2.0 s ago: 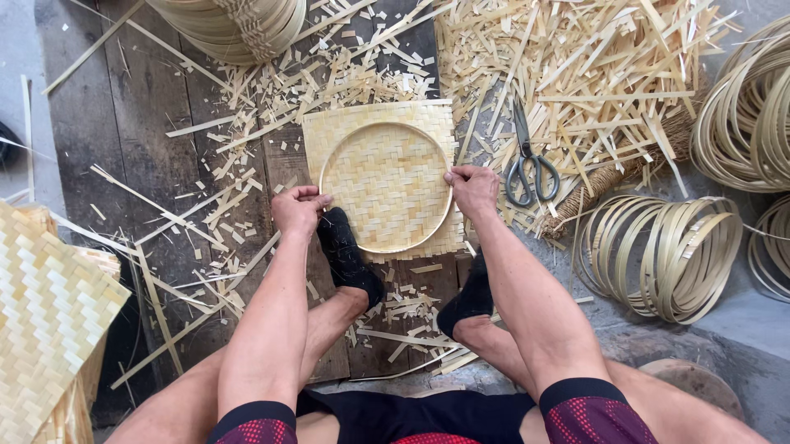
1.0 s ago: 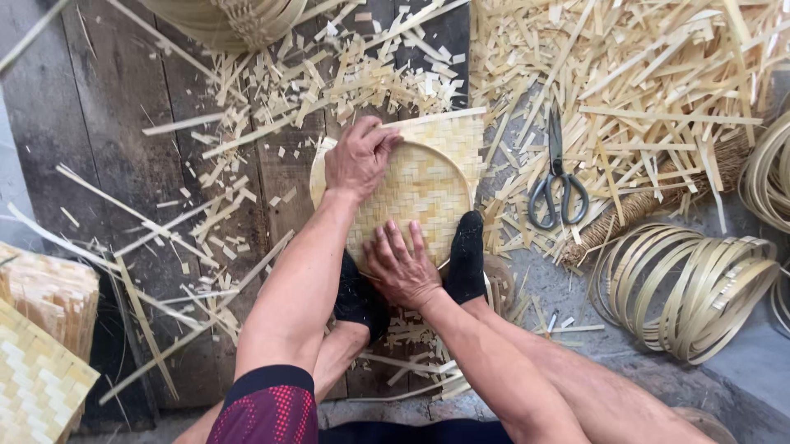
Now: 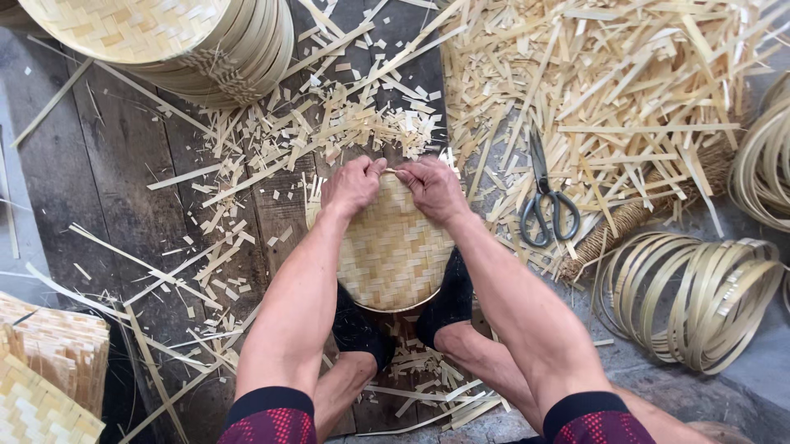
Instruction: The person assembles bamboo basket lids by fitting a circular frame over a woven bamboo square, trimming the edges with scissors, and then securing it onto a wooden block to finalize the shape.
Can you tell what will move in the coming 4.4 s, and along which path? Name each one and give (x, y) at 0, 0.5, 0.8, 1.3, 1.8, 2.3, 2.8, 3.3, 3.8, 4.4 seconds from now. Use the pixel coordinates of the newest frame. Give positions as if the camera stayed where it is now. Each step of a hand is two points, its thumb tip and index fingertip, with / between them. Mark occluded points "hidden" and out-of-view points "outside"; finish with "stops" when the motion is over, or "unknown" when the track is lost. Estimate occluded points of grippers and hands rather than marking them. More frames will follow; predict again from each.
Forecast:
round bamboo hoop frame: (390, 241) (387, 240) (401, 247) (396, 258) (402, 201) (380, 260) (386, 248) (403, 253) (397, 256) (394, 255)
woven bamboo mat: (390, 241) (386, 240) (398, 250) (394, 261) (390, 180) (380, 253) (386, 243) (400, 251) (396, 252) (389, 248)
round wooden mold with block handle: hidden hidden hidden hidden (412, 211) (381, 261) (389, 247) (403, 251) (400, 252) (397, 253)
large metal scissors: (544, 194) (544, 194) (544, 194) (544, 194) (544, 194) (538, 193) (530, 259) (483, 259) (481, 242) (462, 225)
left hand: (383, 161)/(374, 180) (384, 160)/(372, 176) (344, 168)/(342, 167) (334, 194)/(344, 225) (377, 237)/(363, 227) (346, 310)/(346, 284) (428, 271)/(389, 224) (443, 263)/(400, 217) (434, 276)/(407, 219) (415, 295)/(422, 226)
right hand: (402, 172)/(402, 167) (425, 167)/(425, 188) (357, 181)/(371, 175) (351, 189)/(371, 176) (670, 241)/(678, 239) (525, 230)/(549, 209) (506, 272)/(522, 276) (475, 273)/(498, 263) (484, 241)/(501, 244) (473, 234)/(491, 219)

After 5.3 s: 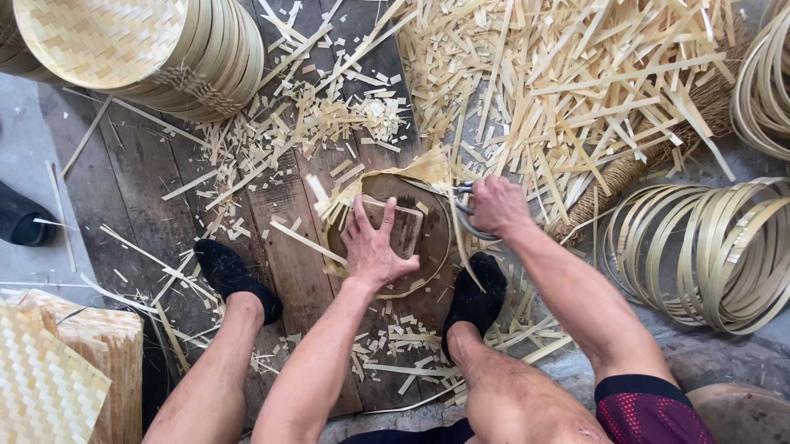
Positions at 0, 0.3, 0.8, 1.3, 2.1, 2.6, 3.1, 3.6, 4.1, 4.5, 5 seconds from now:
large metal scissors: (459, 195) (447, 207) (446, 197) (452, 203) (457, 223) (450, 204) (452, 207) (451, 203) (458, 212) (459, 208) (461, 204)
bunch of bamboo offcut strips: (432, 173) (432, 173) (479, 191) (502, 191) (503, 211) (504, 172) (497, 185) (450, 178) (448, 192) (445, 191) (446, 183)
left hand: (414, 266)/(393, 197) (401, 275)/(404, 206) (420, 247)/(367, 201) (416, 262)/(378, 202) (411, 265)/(383, 203) (408, 275)/(401, 211) (403, 281)/(404, 215) (422, 261)/(360, 208) (419, 266)/(380, 206) (415, 273)/(387, 208) (402, 284)/(400, 219)
right hand: (480, 205)/(489, 197) (475, 205)/(483, 189) (468, 214)/(485, 208) (469, 205)/(480, 207) (466, 233)/(485, 225) (459, 222)/(482, 201) (468, 216)/(483, 209) (460, 210)/(479, 194) (470, 219)/(481, 194) (467, 222)/(484, 207) (473, 207)/(485, 192)

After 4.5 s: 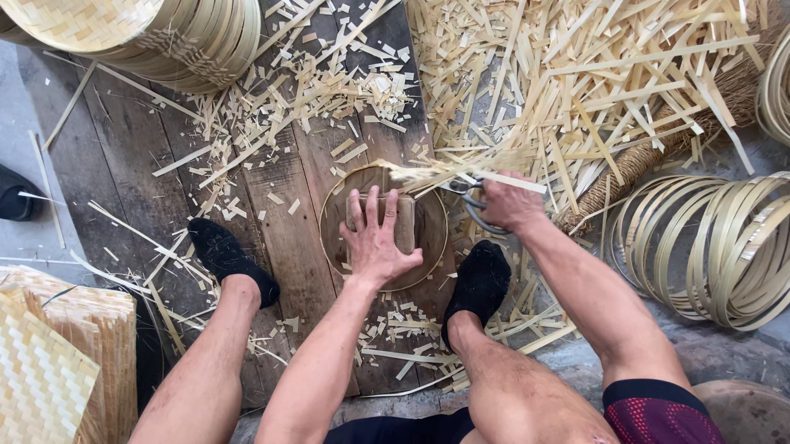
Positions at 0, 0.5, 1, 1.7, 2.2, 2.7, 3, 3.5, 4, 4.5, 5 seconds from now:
round bamboo hoop frame: (384, 228) (382, 228) (380, 229) (384, 232) (384, 231) (387, 233) (393, 238) (394, 239) (397, 245) (391, 232) (385, 227)
round wooden mold with block handle: (385, 227) (383, 227) (383, 226) (386, 229) (385, 230) (391, 241) (391, 241) (391, 241) (394, 247) (389, 234) (382, 231)
large metal scissors: (468, 191) (471, 187) (463, 184) (445, 186) (460, 196) (510, 168) (504, 178) stops
bunch of bamboo offcut strips: (457, 175) (461, 165) (456, 159) (462, 156) (513, 178) (534, 181) (475, 180) hidden hidden hidden hidden
left hand: (420, 257)/(393, 190) (406, 268)/(406, 202) (423, 234)/(362, 190) (423, 258)/(395, 198) (427, 257)/(395, 196) (379, 184)/(367, 168) (405, 178)/(397, 174) (333, 213)/(328, 213) (340, 227)/(335, 223) (363, 274)/(371, 274) (361, 274)/(360, 265)
right hand: (475, 206)/(494, 190) (483, 190)/(496, 175) (480, 178)/(486, 162) (468, 200)/(479, 180) (472, 212)/(496, 194) (502, 200)/(539, 176) (450, 220)/(455, 220) (522, 131)/(538, 107) (454, 236)/(454, 233) (446, 249)/(444, 254) (437, 245)/(456, 230)

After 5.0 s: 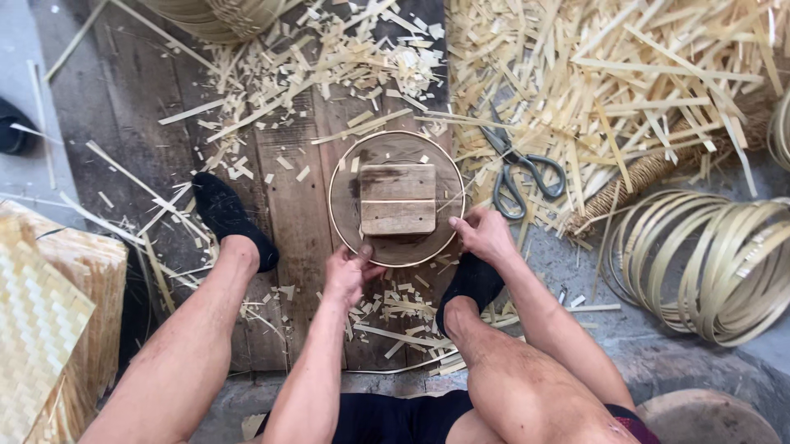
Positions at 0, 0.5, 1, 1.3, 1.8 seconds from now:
round bamboo hoop frame: (396, 199) (408, 167) (433, 159) (438, 158) (308, 167)
woven bamboo mat: hidden (401, 161) (427, 154) (433, 153) (308, 167)
round wooden mold with block handle: (397, 199) (425, 171) (452, 173) (459, 174) (456, 179)
left hand: (367, 243)/(366, 235) (364, 215)/(366, 179) (397, 193)/(394, 161) (395, 189)/(394, 158) (205, 139)/(230, 141)
right hand: (447, 220)/(465, 208) (406, 216)/(478, 136) (432, 207)/(490, 140) (434, 213)/(496, 144) (489, 200)/(457, 181)

